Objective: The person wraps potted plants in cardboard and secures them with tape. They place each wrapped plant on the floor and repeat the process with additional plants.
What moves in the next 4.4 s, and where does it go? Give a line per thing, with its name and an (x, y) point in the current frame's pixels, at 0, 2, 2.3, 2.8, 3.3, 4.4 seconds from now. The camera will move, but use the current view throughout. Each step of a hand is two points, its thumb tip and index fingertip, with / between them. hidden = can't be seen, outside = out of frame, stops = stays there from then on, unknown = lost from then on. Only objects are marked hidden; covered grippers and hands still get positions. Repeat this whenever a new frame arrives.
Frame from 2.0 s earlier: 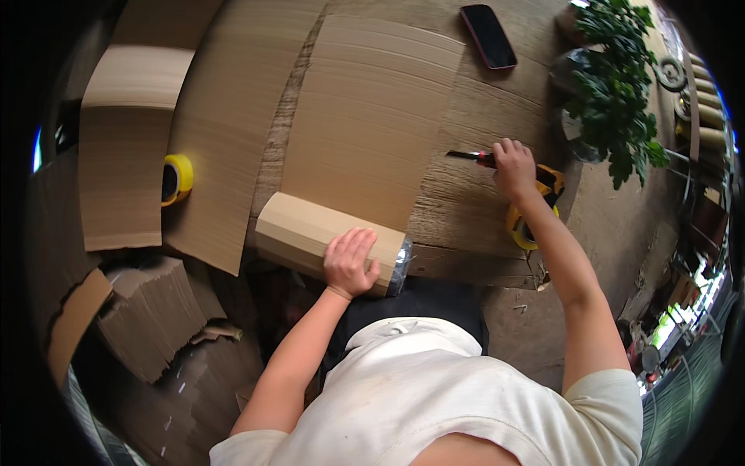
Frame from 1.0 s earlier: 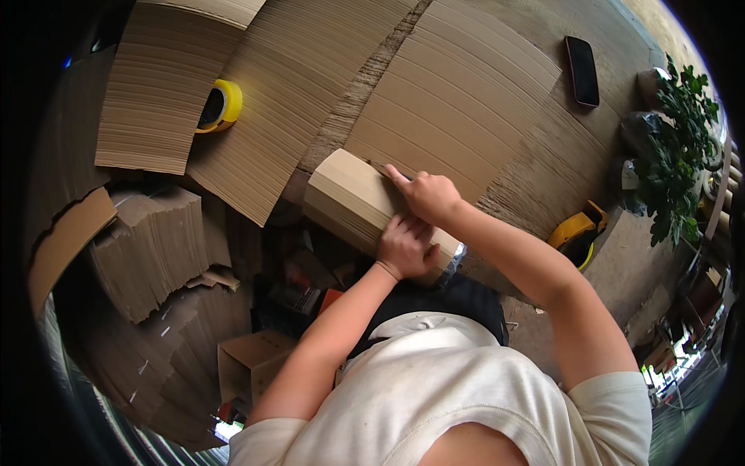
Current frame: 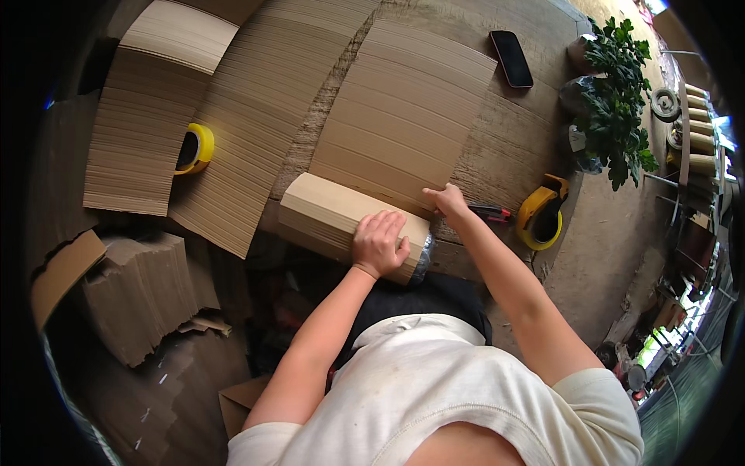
cardboard-wrapped potted plant: hidden (348, 246) (351, 244) (373, 176) (366, 173) (393, 178)
creased cardboard sheet: (402, 114) (363, 67) stops
right hand: (422, 192)/(432, 194) (390, 295)/(406, 243) (420, 258)/(398, 259) (423, 158)/(430, 149) (422, 168)/(440, 154) (523, 217)/(553, 225)

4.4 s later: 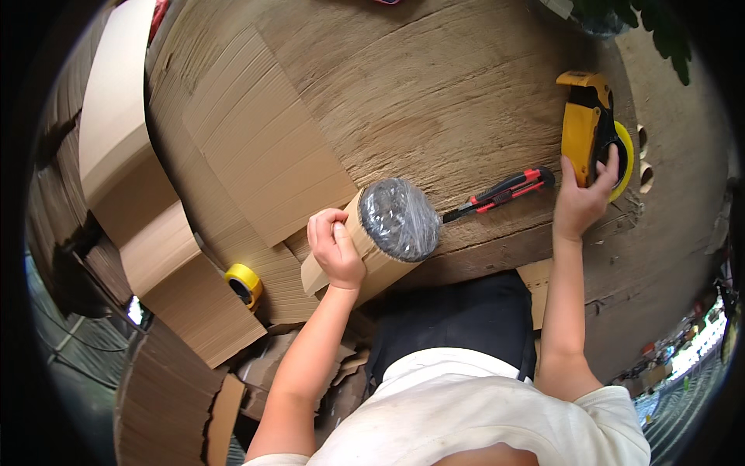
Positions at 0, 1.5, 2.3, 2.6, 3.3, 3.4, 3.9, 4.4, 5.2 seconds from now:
cardboard-wrapped potted plant: (368, 241) (352, 261) (353, 263) (357, 259) (359, 249) (355, 246) (360, 250) (363, 242) (287, 206)
yellow tape dispenser: (595, 134) (388, 294) (359, 278) (370, 290) (414, 311) (416, 307) (460, 327) (473, 307) (344, 222)
left hand: (339, 225)/(343, 218) (377, 207)/(376, 193) (379, 213)/(379, 203) (390, 210)/(385, 203) (393, 191)/(383, 164) (390, 187)/(379, 163) (392, 195)/(379, 168) (377, 185)/(370, 160) (355, 183)/(297, 147)
right hand: (565, 154)/(612, 145) (431, 288)/(406, 230) (376, 250)/(355, 196) (414, 279)/(379, 211) (426, 301)/(437, 249) (430, 295)/(430, 244) (466, 324)/(462, 301) (475, 316)/(473, 293) (364, 231)/(339, 170)

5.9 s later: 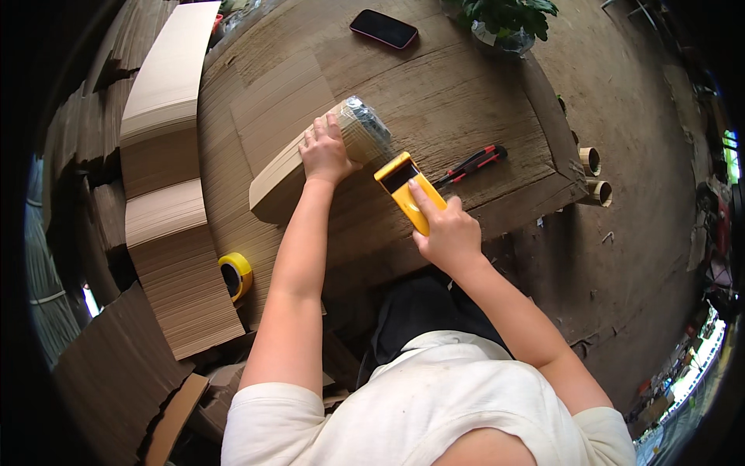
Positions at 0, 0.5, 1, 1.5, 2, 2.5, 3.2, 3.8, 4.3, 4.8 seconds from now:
cardboard-wrapped potted plant: (318, 164) (309, 146) (314, 164) (347, 213) (321, 191) (326, 184) (317, 150) (329, 186) (304, 153) (305, 139)
yellow tape dispenser: (412, 195) (393, 153) (400, 175) (427, 226) (399, 191) (440, 241) (388, 166) (411, 187) (380, 145) (398, 171)
left hand: (357, 163)/(329, 114) (339, 146)/(323, 97) (338, 160)/(332, 108) (354, 190)/(349, 145) (366, 197)/(340, 143) (362, 197)/(336, 139) (322, 132)/(332, 111) (330, 152)/(337, 116) (341, 102)/(330, 89) (324, 92)/(318, 85)
right hand: (418, 234)/(413, 184) (398, 186)/(392, 142) (399, 208)/(398, 170) (433, 258)/(428, 221) (406, 228)/(399, 183) (445, 276)/(442, 236) (390, 196)/(390, 158) (414, 219)/(413, 181) (391, 182)/(384, 142) (410, 205)/(396, 164)

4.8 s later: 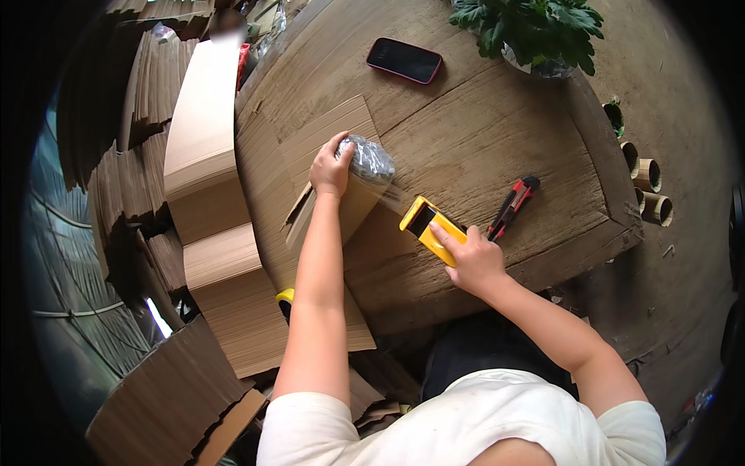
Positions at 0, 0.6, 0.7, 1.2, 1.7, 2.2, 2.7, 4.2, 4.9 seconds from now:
cardboard-wrapped potted plant: (340, 196) (334, 177) (334, 177) (371, 256) (321, 221) (322, 206) (320, 189) (377, 257) (363, 249)
yellow tape dispenser: (434, 231) (393, 178) (394, 178) (444, 272) (371, 214) (429, 240) (375, 189) (487, 241) (475, 247)
left hand: (351, 144)/(345, 133) (343, 108)/(353, 117) (346, 109)/(355, 119) (396, 192)/(398, 180) (366, 216)/(322, 176) (347, 215)/(313, 159) (313, 184)/(322, 146) (415, 250)/(375, 190) (406, 233)/(401, 208)
right hand: (449, 264)/(431, 226) (408, 209)/(393, 170) (409, 210)/(393, 171) (447, 301)/(442, 267) (389, 249)/(369, 208) (443, 272)/(425, 234) (383, 215)/(372, 179) (506, 271)/(503, 220) (501, 271)/(481, 224)

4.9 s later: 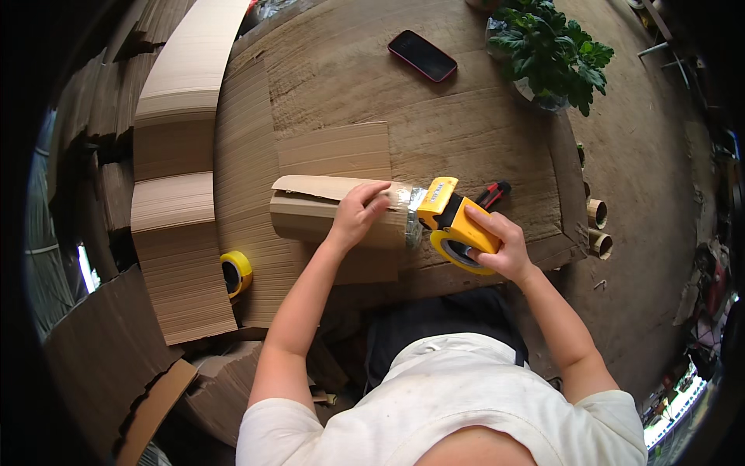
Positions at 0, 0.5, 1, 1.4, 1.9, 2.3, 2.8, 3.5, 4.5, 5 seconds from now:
cardboard-wrapped potted plant: (345, 212) (346, 210) (345, 213) (345, 209) (356, 191) (358, 190) (360, 190) (355, 156) (345, 166) (346, 145)
yellow tape dispenser: (458, 227) (436, 237) (449, 225) (450, 214) (446, 230) (395, 292) (362, 240) (468, 180) (459, 167) (447, 176)
left hand: (394, 204)/(388, 183) (384, 211)/(389, 216) (365, 205)/(351, 192) (405, 248)/(402, 187) (408, 199)/(401, 149) (406, 185)/(397, 140) (406, 190)/(400, 140) (401, 147)/(389, 127) (343, 143)/(327, 139) (403, 172)/(408, 114)
right hand: (475, 253)/(469, 208) (465, 267)/(440, 231) (475, 249)/(450, 219) (472, 229)/(451, 199) (463, 232)/(462, 201) (406, 305)/(421, 275) (370, 262)/(371, 252) (493, 206)/(488, 160) (481, 171)/(457, 138) (468, 171)/(460, 143)

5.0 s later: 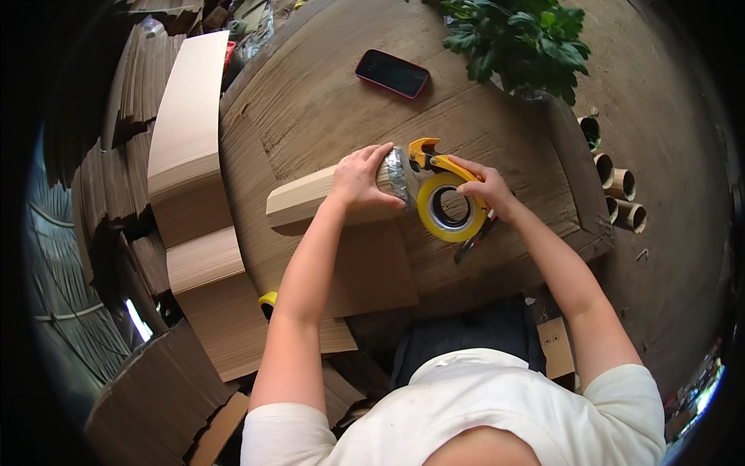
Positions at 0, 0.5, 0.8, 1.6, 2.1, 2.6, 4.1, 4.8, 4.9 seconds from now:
cardboard-wrapped potted plant: (335, 192) (345, 193) (345, 194) (348, 202) (344, 204) (350, 211) (371, 315) (407, 340) (407, 340)
yellow tape dispenser: (447, 193) (446, 234) (402, 290) (524, 189) (529, 167) (529, 167) (523, 157) (502, 296) (502, 298)
left hand: (398, 203)/(390, 142) (397, 202)/(397, 144) (393, 196)/(393, 140) (404, 196)/(384, 140) (385, 161)/(369, 146) (392, 176)/(370, 159) (412, 323)/(398, 330) (460, 229)/(464, 233) (456, 231)/(459, 236)
right hand: (462, 189)/(450, 158) (464, 236)/(459, 207) (412, 300)/(419, 267) (510, 224)/(530, 187) (397, 170)/(399, 160) (413, 177)/(407, 190) (497, 178)/(519, 160) (543, 310)/(516, 264) (525, 334)/(534, 255)

